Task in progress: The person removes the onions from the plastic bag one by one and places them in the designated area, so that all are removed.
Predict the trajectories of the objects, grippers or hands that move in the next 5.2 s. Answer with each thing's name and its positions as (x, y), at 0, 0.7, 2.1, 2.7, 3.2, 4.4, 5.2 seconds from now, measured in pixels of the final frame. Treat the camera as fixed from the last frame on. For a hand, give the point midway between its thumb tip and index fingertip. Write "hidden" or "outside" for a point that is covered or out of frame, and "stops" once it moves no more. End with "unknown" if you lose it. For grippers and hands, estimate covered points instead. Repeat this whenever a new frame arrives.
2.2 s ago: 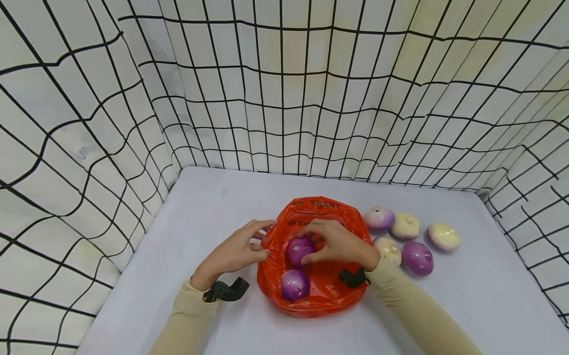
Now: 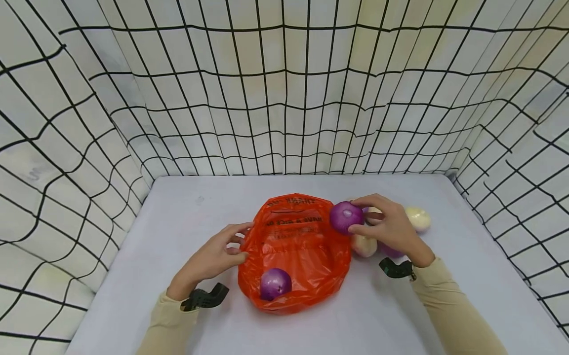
deep purple onion: (346, 218) (384, 220) (426, 238) (424, 240) (422, 246) stops
right hand: (339, 217) (378, 220) (419, 237) (417, 240) (424, 238) (374, 229) (333, 228)

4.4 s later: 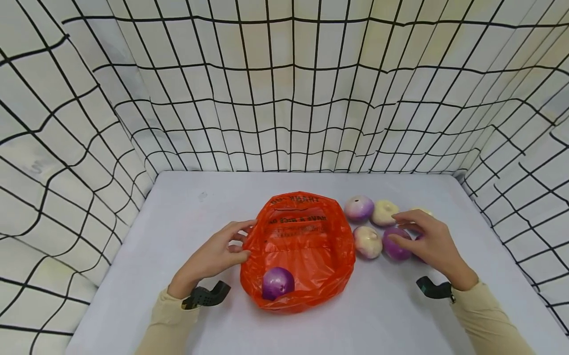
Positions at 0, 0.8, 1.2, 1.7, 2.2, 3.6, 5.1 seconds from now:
purple onion with pale patch: (277, 283) (277, 283) (277, 283) (277, 283) (277, 283) (276, 285) (296, 266)
right hand: (380, 230) (339, 229) (320, 228) (291, 237) (272, 255) (260, 287) (284, 266)

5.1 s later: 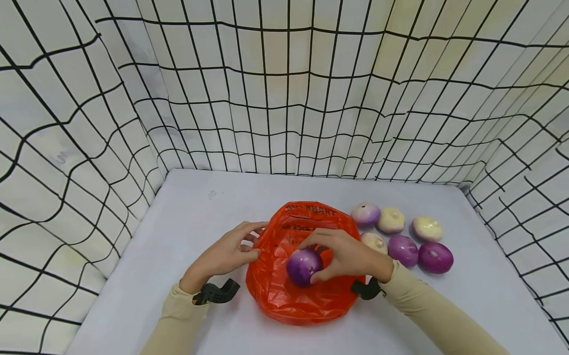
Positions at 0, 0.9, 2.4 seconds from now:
purple onion with pale patch: (304, 267) (335, 256) (386, 276)
right hand: (293, 266) (325, 252) (378, 269)

